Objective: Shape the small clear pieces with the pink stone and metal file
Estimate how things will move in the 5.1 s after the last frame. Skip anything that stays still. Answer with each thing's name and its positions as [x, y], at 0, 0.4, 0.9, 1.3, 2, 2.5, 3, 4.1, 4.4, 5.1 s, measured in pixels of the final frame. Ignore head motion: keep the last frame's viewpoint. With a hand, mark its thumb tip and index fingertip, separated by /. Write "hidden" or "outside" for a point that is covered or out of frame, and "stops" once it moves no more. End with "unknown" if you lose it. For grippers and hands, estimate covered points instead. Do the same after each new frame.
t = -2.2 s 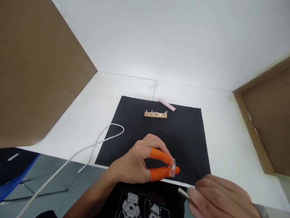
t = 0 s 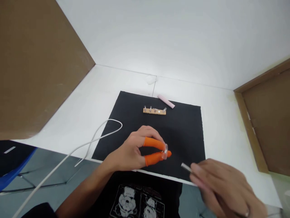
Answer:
thin metal file: [193, 171] [189, 129] [187, 128] [186, 128] [186, 128] [186, 128] stops
small clear nail tip: [165, 152] [161, 111] [162, 109] [162, 109] [162, 110] [162, 110] [162, 109] [162, 110] hidden hidden
left hand: [167, 155]/[166, 154] [158, 113]/[158, 113] [159, 111]/[159, 112] [161, 110]/[161, 112] [158, 112]/[159, 112] [159, 111]/[160, 112] [161, 112]/[160, 113] [158, 111]/[161, 110] [162, 116]/[162, 109] [165, 112]/[166, 111]
right hand: [191, 171]/[187, 171] [186, 128]/[183, 129] [184, 127]/[182, 127] [184, 127]/[181, 128] [184, 127]/[181, 128] [183, 128]/[181, 128] [183, 128]/[181, 129] [181, 129]/[180, 129] stops

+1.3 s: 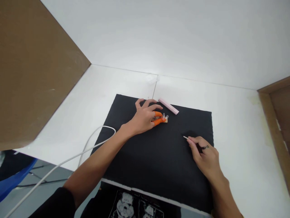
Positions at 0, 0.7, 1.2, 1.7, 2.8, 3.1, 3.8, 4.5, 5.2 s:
small clear nail tip: [167, 117] [167, 117] [167, 117] [167, 117] [167, 117] [167, 117] [167, 118] [167, 118] [153, 141]
left hand: [162, 118]/[161, 120] [159, 120]/[160, 120] [160, 119]/[161, 120] [161, 120]/[161, 121] [158, 119]/[162, 117] [163, 125]/[163, 117] [166, 120]/[168, 119] [168, 121]/[166, 120] [157, 142]/[155, 139]

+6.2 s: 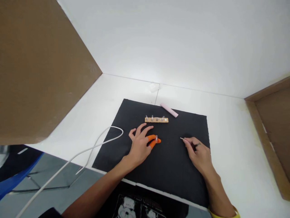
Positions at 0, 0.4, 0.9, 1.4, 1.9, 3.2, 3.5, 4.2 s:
thin metal file: [188, 141] [181, 163] [197, 170] outside hidden outside [200, 185] [187, 204]
small clear nail tip: [156, 139] [159, 145] [154, 171] [154, 179] [159, 189] [157, 191] [158, 190] [162, 189]
left hand: [154, 138]/[157, 139] [156, 143]/[156, 146] [152, 164]/[146, 164] [153, 171]/[147, 170] [160, 181]/[156, 183] [157, 187]/[157, 190] [158, 184]/[158, 188] [163, 188]/[163, 187]
right hand: [183, 141]/[185, 138] [175, 159]/[173, 159] [186, 177]/[180, 180] [177, 205]/[181, 191] unknown

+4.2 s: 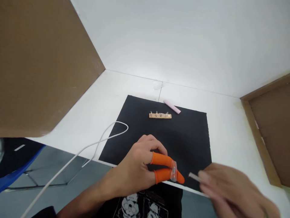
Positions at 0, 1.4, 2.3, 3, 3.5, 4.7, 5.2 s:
thin metal file: [199, 180] [220, 168] [222, 172] [184, 196] [193, 180] [187, 189] [209, 183]
left hand: [174, 171]/[176, 169] [174, 173]/[179, 176] [175, 171]/[179, 171] [175, 167]/[178, 171] stops
right hand: [198, 174]/[192, 180] [210, 162]/[211, 167] [211, 168]/[209, 169] [191, 174]/[197, 163] [198, 176]/[192, 180] [191, 186]/[184, 187] [198, 178]/[196, 178]

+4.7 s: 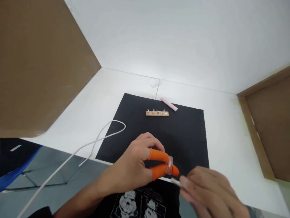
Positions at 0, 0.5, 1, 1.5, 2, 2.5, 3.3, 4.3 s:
thin metal file: [180, 185] [202, 178] [219, 167] [206, 175] [186, 192] [193, 176] [178, 185] [211, 159]
right hand: [184, 181]/[177, 183] [192, 174]/[189, 174] [206, 170]/[211, 169] [197, 171]/[196, 174] [189, 183]/[186, 185] [193, 169]/[187, 171] [191, 177]/[184, 179] [203, 158]/[202, 159]

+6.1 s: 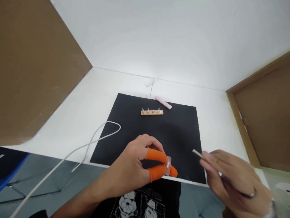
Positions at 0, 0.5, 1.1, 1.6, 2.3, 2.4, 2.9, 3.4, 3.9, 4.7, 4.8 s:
thin metal file: [210, 165] [191, 172] [180, 181] [184, 175] [206, 159] [190, 165] [188, 170] [186, 182] [184, 183] [202, 161] [186, 173]
right hand: [199, 159]/[193, 163] [193, 169]/[188, 176] [190, 173]/[184, 182] [192, 167]/[186, 170] [199, 153]/[197, 154] [192, 163]/[187, 167] [194, 168]/[189, 176] [196, 173]/[190, 179] [195, 172]/[188, 177] [188, 164]/[186, 162] [189, 162]/[183, 165]

